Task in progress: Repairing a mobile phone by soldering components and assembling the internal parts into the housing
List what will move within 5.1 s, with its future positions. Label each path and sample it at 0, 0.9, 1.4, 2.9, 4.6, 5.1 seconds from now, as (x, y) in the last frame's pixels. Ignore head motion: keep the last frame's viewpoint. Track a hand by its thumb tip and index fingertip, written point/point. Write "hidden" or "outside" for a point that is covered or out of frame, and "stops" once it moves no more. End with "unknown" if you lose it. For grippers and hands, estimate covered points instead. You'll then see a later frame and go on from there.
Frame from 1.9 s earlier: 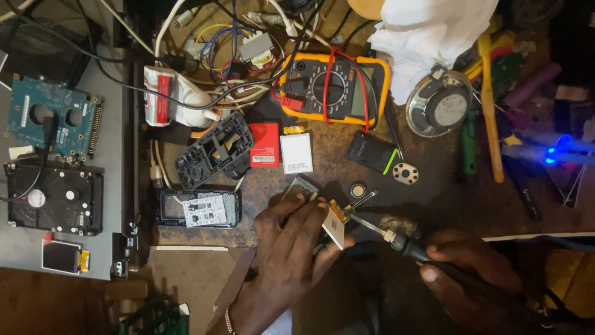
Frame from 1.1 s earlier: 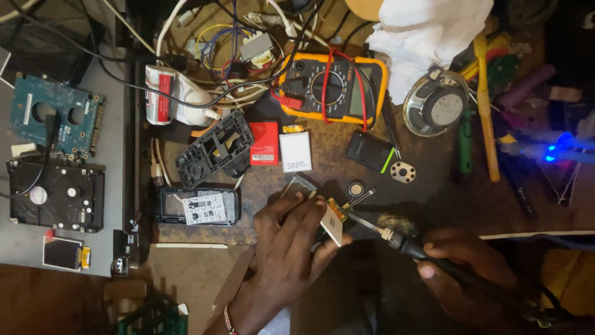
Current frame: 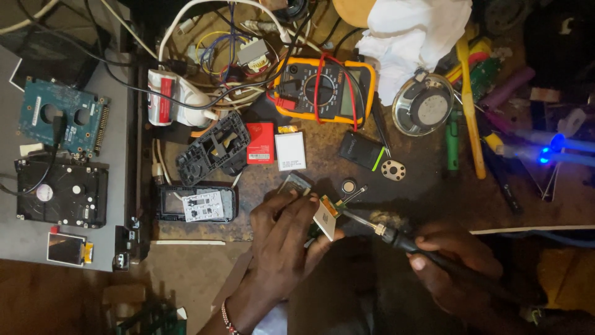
black-handled soldering iron: (412, 246) (412, 246) (412, 247) (520, 278) outside outside
green phone circuit board with screen: (323, 219) (323, 219) (323, 219) (388, 189) (367, 216) (372, 212)
left hand: (341, 234)/(315, 202) (341, 236)/(316, 202) (341, 235)/(315, 201) (400, 204)/(379, 167) (376, 237)/(348, 206) (380, 235)/(352, 204)
right hand: (417, 259)/(416, 246) (419, 261)/(422, 244) (417, 260)/(424, 245) (494, 261)/(485, 232) unknown

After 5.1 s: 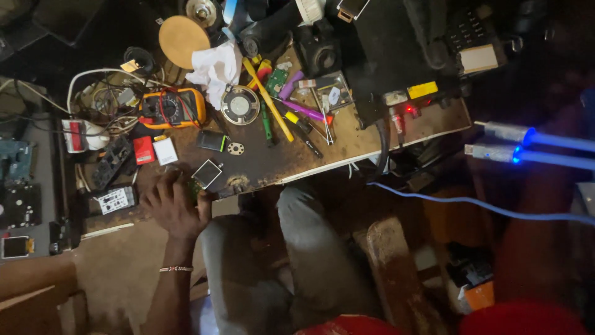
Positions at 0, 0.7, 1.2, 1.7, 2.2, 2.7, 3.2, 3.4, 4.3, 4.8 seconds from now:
green phone circuit board with screen: (200, 179) (177, 194) (201, 283) (228, 301) (230, 312) (210, 327) (228, 269) (232, 259) (225, 183) (234, 182)
black battery with green stripe: (213, 140) (213, 140) (213, 140) (213, 140) (213, 140) (213, 140) (213, 140) (213, 140) (264, 159) (253, 160)
left hand: (206, 191)/(187, 177) (186, 208)/(162, 202) (209, 296)/(190, 286) (236, 313)/(221, 307) (238, 323)/(221, 315) outside/(201, 330) (237, 283)/(213, 271) (237, 269)/(217, 256) (225, 198)/(218, 180) (222, 188)/(233, 173)

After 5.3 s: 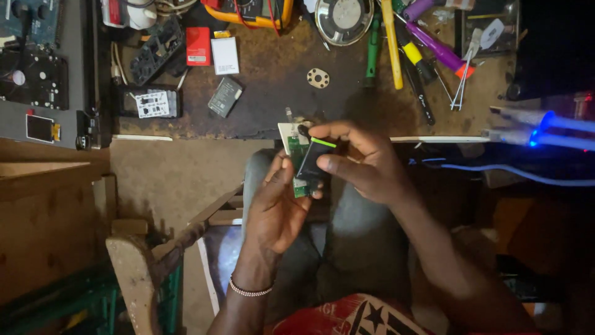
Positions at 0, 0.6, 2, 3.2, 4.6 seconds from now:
green phone circuit board with screen: (297, 156) (288, 162) (310, 177) (296, 164) (367, 85)
black battery with green stripe: (315, 159) (344, 185) (316, 174) (301, 159) hidden
left hand: (286, 162)/(301, 144) (273, 165)/(290, 150) (296, 174)/(316, 161) (283, 162)/(291, 166) (312, 30)/(299, 0)
right hand: (321, 163)/(315, 131) (327, 179)/(310, 177) (313, 174)/(316, 153) (290, 203)/(305, 164) (400, 105)/(395, 85)

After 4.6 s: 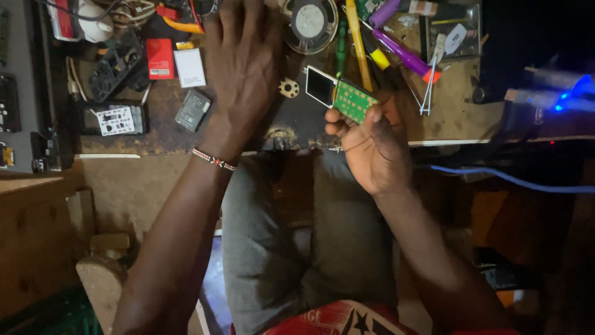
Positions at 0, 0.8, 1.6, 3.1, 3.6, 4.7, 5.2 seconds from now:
green phone circuit board with screen: (340, 95) (325, 109) (300, 136) (297, 138) stops
black battery with green stripe: hidden hidden (318, 125) (309, 128) stops
metal tweezers: hidden (249, 142) (304, 160) (297, 150) stops
left hand: (282, 38)/(267, 8) (249, 154)/(264, 154) (294, 182)/(292, 154) (290, 163)/(292, 165) stops
right hand: (374, 114)/(369, 93) (367, 127)/(349, 101) (346, 148)/(331, 126) (334, 155)/(324, 129) (334, 157)/(325, 130) (332, 162)/(324, 134) (331, 162)/(325, 133)

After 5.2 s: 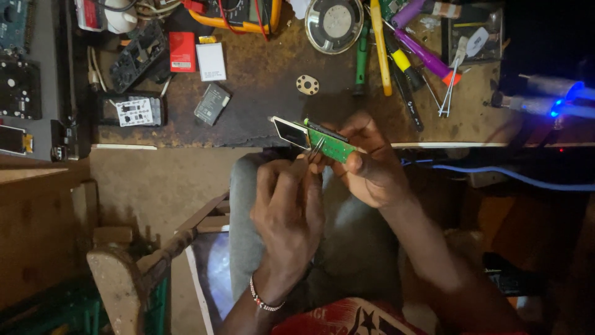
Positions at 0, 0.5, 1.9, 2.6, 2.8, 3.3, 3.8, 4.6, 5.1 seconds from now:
green phone circuit board with screen: (314, 140) (315, 141) (314, 140) (313, 140) (313, 139) (323, 126) (341, 106) (300, 161) (229, 177)
black battery with green stripe: (326, 130) (327, 131) (326, 131) (325, 131) (325, 130) (334, 113) (353, 93) (310, 112) (288, 122)
metal tweezers: (315, 152) (316, 151) (315, 152) (315, 150) (315, 150) (313, 136) (305, 101) (292, 39) (292, 39)
left hand: (309, 166)/(310, 166) (307, 166)/(312, 168) (308, 168)/(308, 164) (307, 170)/(308, 162) (306, 169)/(308, 160) (304, 153)/(309, 148) (279, 17)/(272, 23) (303, 172)/(292, 141) (238, 195)/(218, 156)
right hand: (350, 162)/(343, 133) (351, 162)/(344, 134) (347, 165)/(342, 132) (344, 164)/(339, 135) (346, 165)/(340, 136) (365, 138)/(349, 119) (381, 121)/(371, 97) (334, 163)/(306, 135) (278, 130)/(283, 104)

